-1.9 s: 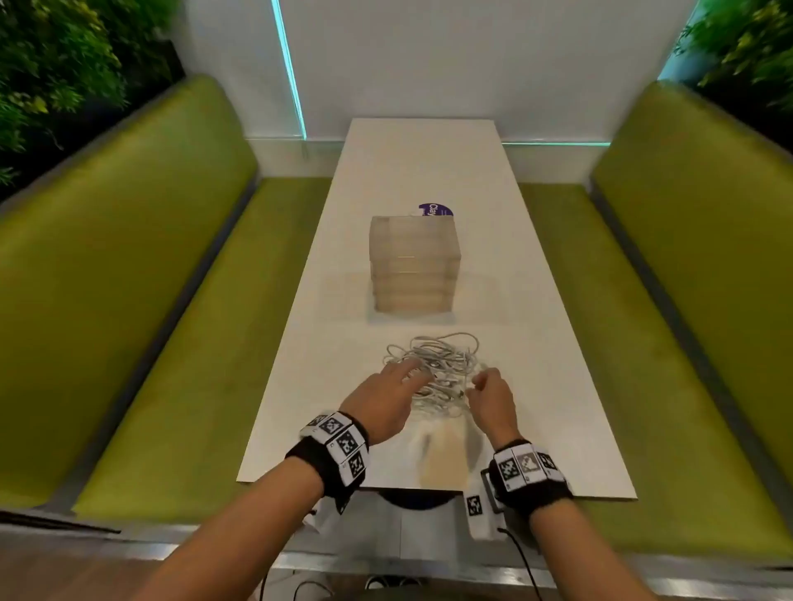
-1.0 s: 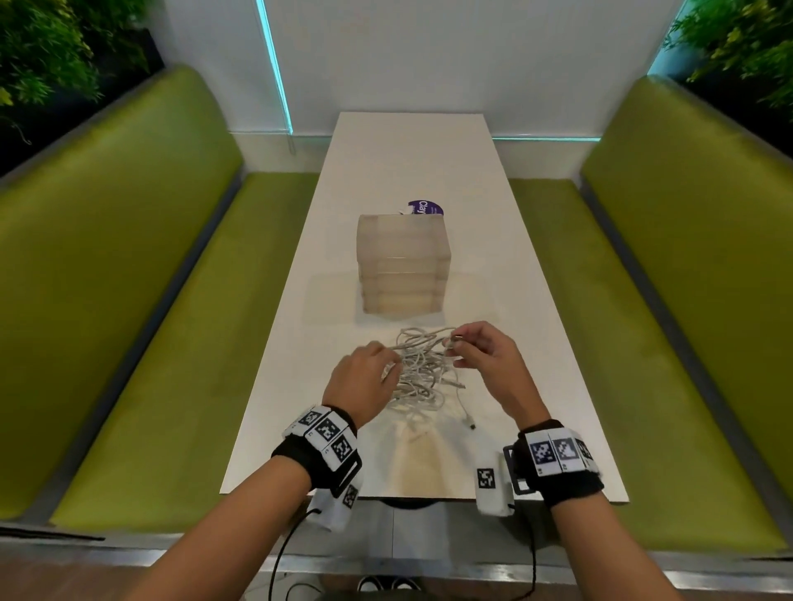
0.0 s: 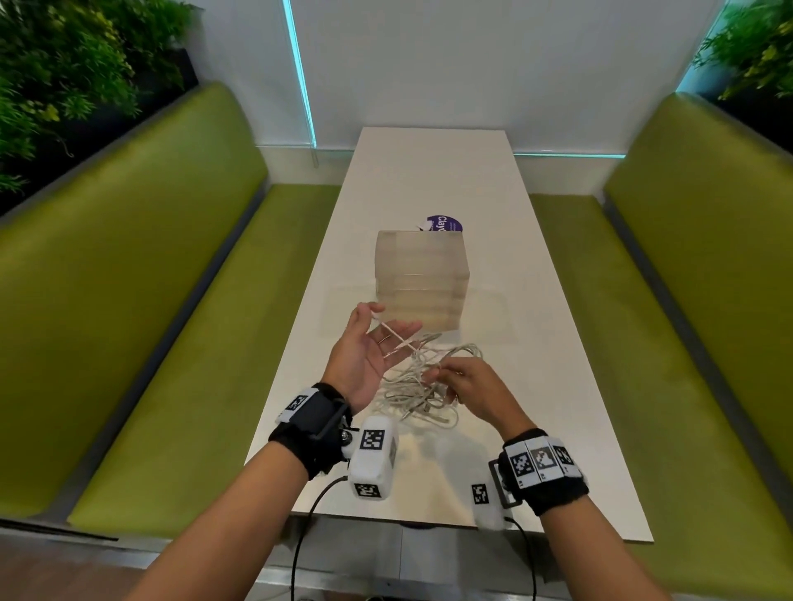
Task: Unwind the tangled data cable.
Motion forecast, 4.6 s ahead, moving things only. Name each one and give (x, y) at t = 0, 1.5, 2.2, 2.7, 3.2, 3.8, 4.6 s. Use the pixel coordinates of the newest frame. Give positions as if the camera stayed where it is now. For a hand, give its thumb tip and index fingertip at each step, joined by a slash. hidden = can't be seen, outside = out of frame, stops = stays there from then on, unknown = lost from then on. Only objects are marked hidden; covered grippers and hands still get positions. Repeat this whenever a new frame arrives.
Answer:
left hand: (362, 304)/(384, 311) (401, 333)/(394, 316) (432, 317)/(423, 301) (382, 255)/(363, 244) (408, 337)/(403, 322) (342, 283)/(364, 287) (369, 370)/(387, 380)
right hand: (431, 369)/(427, 382) (418, 357)/(417, 354) (423, 357)/(435, 354) (458, 392)/(462, 393) (425, 368)/(420, 323) (403, 494)/(401, 497) (425, 419)/(413, 418)

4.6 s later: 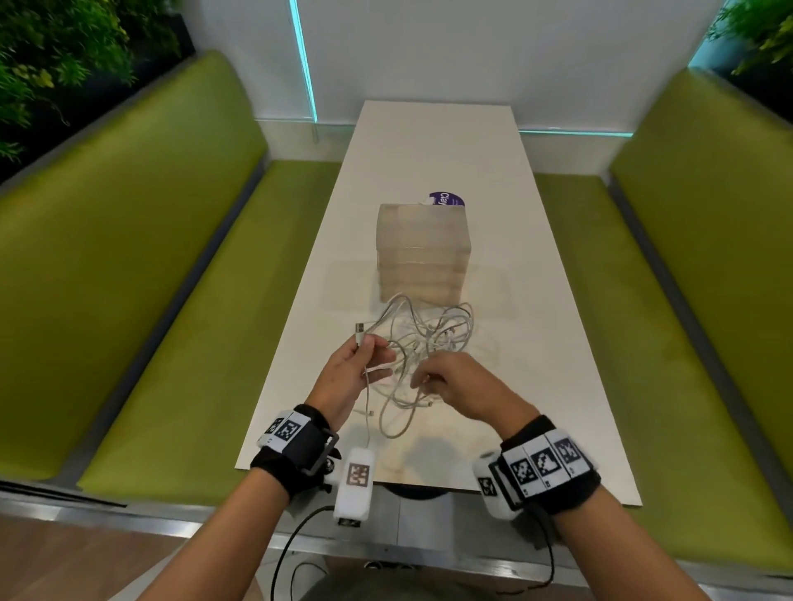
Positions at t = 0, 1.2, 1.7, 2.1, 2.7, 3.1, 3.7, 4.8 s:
tangled white data cables: (419, 347) (420, 338) (410, 358) (416, 359) (417, 360) (424, 368) (412, 356) (415, 353)
left hand: (371, 338)/(388, 348) (320, 265)/(346, 283) (367, 313)/(386, 315) (382, 297)/(409, 299) (322, 275)/(353, 295) (408, 305)/(411, 310) (326, 275)/(333, 275) (355, 269)/(354, 278)
right hand: (425, 386)/(413, 385) (370, 371)/(376, 367) (422, 298)/(414, 317) (396, 315)/(397, 328) (446, 299)/(430, 312) (409, 306)/(397, 313) (435, 315)/(428, 322) (441, 314)/(437, 322)

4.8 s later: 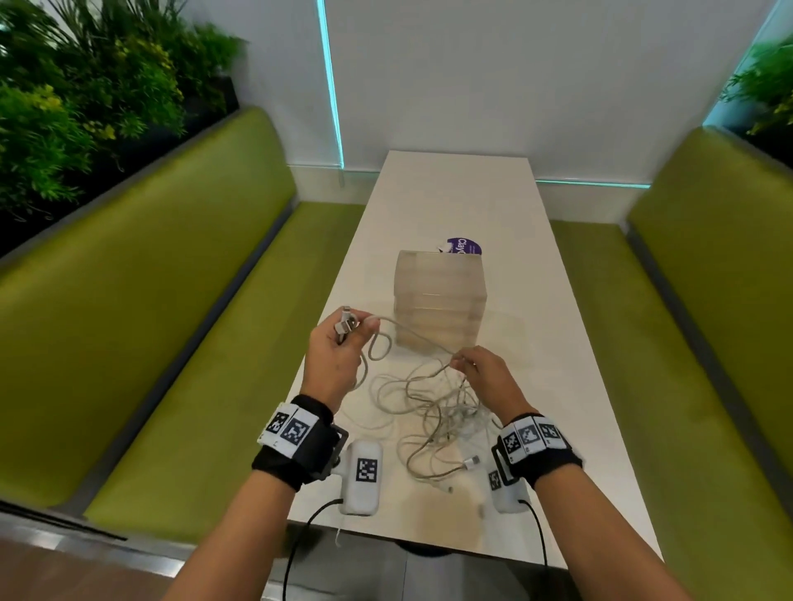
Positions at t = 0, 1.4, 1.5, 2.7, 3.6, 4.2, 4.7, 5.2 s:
tangled white data cables: (428, 403) (428, 432) (427, 432) (439, 422) (431, 417) (433, 424) (442, 420) (435, 419)
left hand: (372, 318)/(371, 326) (404, 356)/(423, 361) (416, 378)/(408, 341) (357, 345)/(370, 358) (336, 342)/(344, 349) (319, 333)/(334, 343) (356, 355)/(360, 360) (377, 370)/(381, 378)
right hand: (455, 362)/(451, 370) (404, 384)/(401, 384) (409, 380)/(407, 385) (398, 571)/(380, 529) (399, 449)/(398, 444) (437, 576)/(447, 566) (459, 480)/(475, 484) (482, 421)/(489, 424)

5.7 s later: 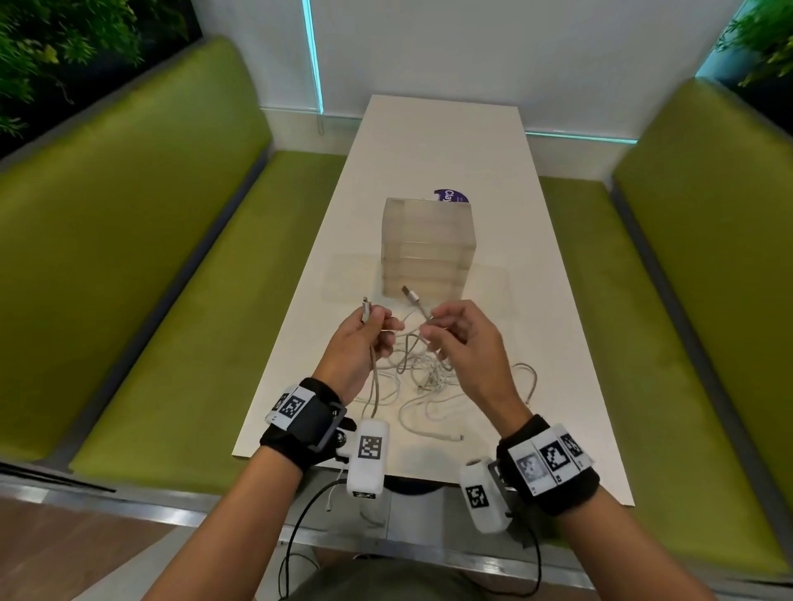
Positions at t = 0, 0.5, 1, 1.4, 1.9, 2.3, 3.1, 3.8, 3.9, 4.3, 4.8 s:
tangled white data cables: (421, 369) (440, 357) (432, 358) (435, 358) (411, 366) (423, 367) (422, 362) (419, 350) (422, 352) (422, 355) (414, 358)
left hand: (379, 308)/(392, 317) (378, 289)/(391, 295) (373, 287)/(404, 299) (368, 282)/(383, 308) (306, 256)/(339, 269) (391, 298)/(407, 315) (421, 304)/(409, 307) (290, 240)/(289, 255) (302, 248)/(302, 263) (267, 249)/(277, 265) (314, 262)/(316, 278)
right hand: (426, 329)/(432, 316) (376, 355)/(393, 342) (386, 337)/(383, 343) (377, 341)/(373, 349) (423, 318)/(422, 340) (397, 293)/(384, 307) (417, 298)/(407, 311) (485, 309)/(474, 319) (485, 288)/(478, 303) (513, 292)/(508, 293) (408, 437)/(410, 434)

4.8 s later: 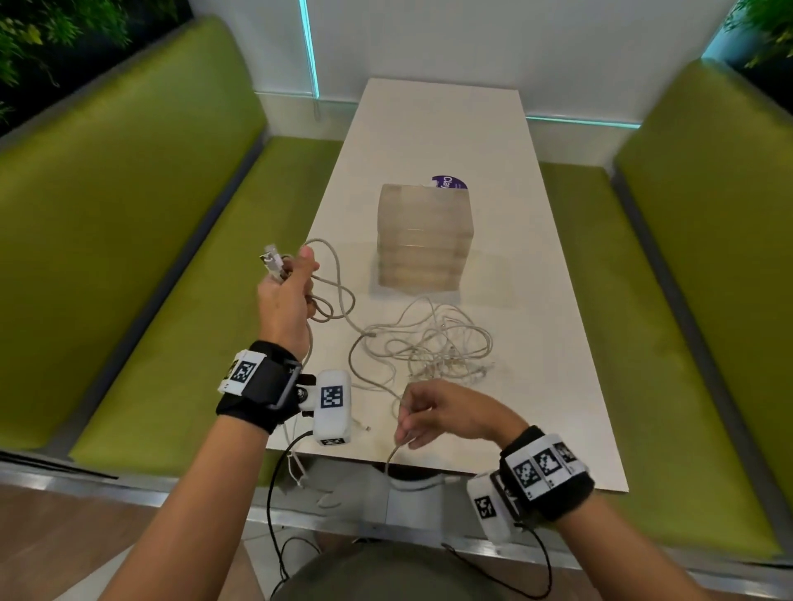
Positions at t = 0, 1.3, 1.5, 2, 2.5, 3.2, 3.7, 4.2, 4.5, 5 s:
tangled white data cables: (409, 347) (407, 360) (404, 367) (415, 353) (402, 351) (410, 365) (404, 344) (410, 358) (411, 361) (402, 352)
left hand: (307, 249)/(308, 266) (362, 303)/(389, 309) (371, 310)/(393, 305) (329, 279)/(367, 291) (366, 301)/(391, 312) (394, 312)/(424, 308) (348, 275)/(362, 290) (384, 308)/(399, 319) (386, 306)/(396, 321) (344, 279)/(355, 301)
right hand: (403, 426)/(405, 423) (386, 365)/(382, 346) (386, 342)/(387, 346) (426, 425)/(421, 412) (429, 368)/(411, 371) (400, 304)/(420, 291) (394, 356)/(392, 369) (410, 297)/(409, 318) (391, 315)/(404, 319) (424, 313)/(425, 318)

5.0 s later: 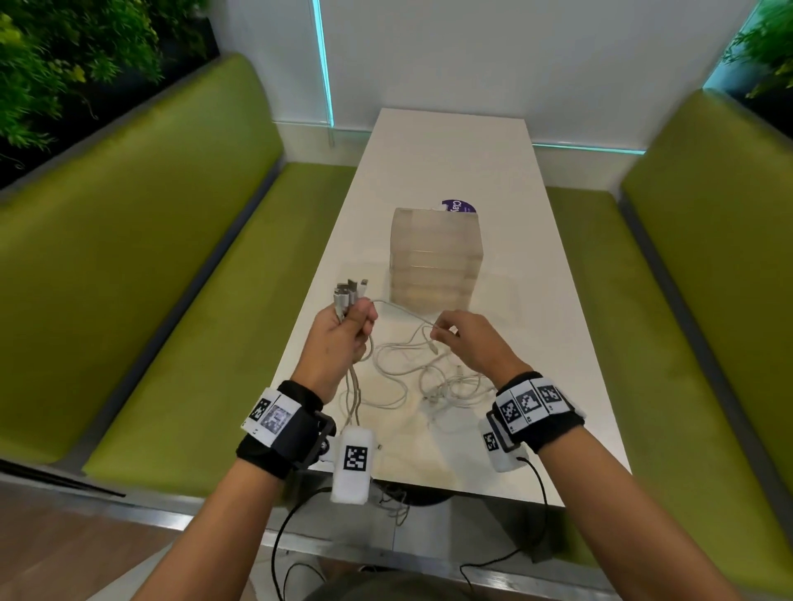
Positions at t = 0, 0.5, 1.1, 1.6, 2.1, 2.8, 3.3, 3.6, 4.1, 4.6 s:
tangled white data cables: (415, 369) (423, 365) (440, 378) (418, 360) (424, 356) (414, 352) (417, 356) (423, 368) stops
left hand: (360, 298)/(371, 319) (358, 302)/(375, 314) (422, 327)/(434, 346) (364, 278)/(377, 298) (406, 310)/(418, 324) (377, 282)/(386, 298) (346, 293)/(353, 311) (399, 367)/(403, 383) (365, 297)/(376, 318) (344, 292)/(356, 312)
right hand: (436, 332)/(436, 337) (450, 328)/(448, 338) (433, 307)/(429, 311) (440, 324)/(451, 336) (433, 323)/(423, 323) (441, 323)/(439, 305) (463, 313)/(454, 297) (427, 367)/(406, 345) (428, 415)/(432, 420) (418, 509)/(408, 414)

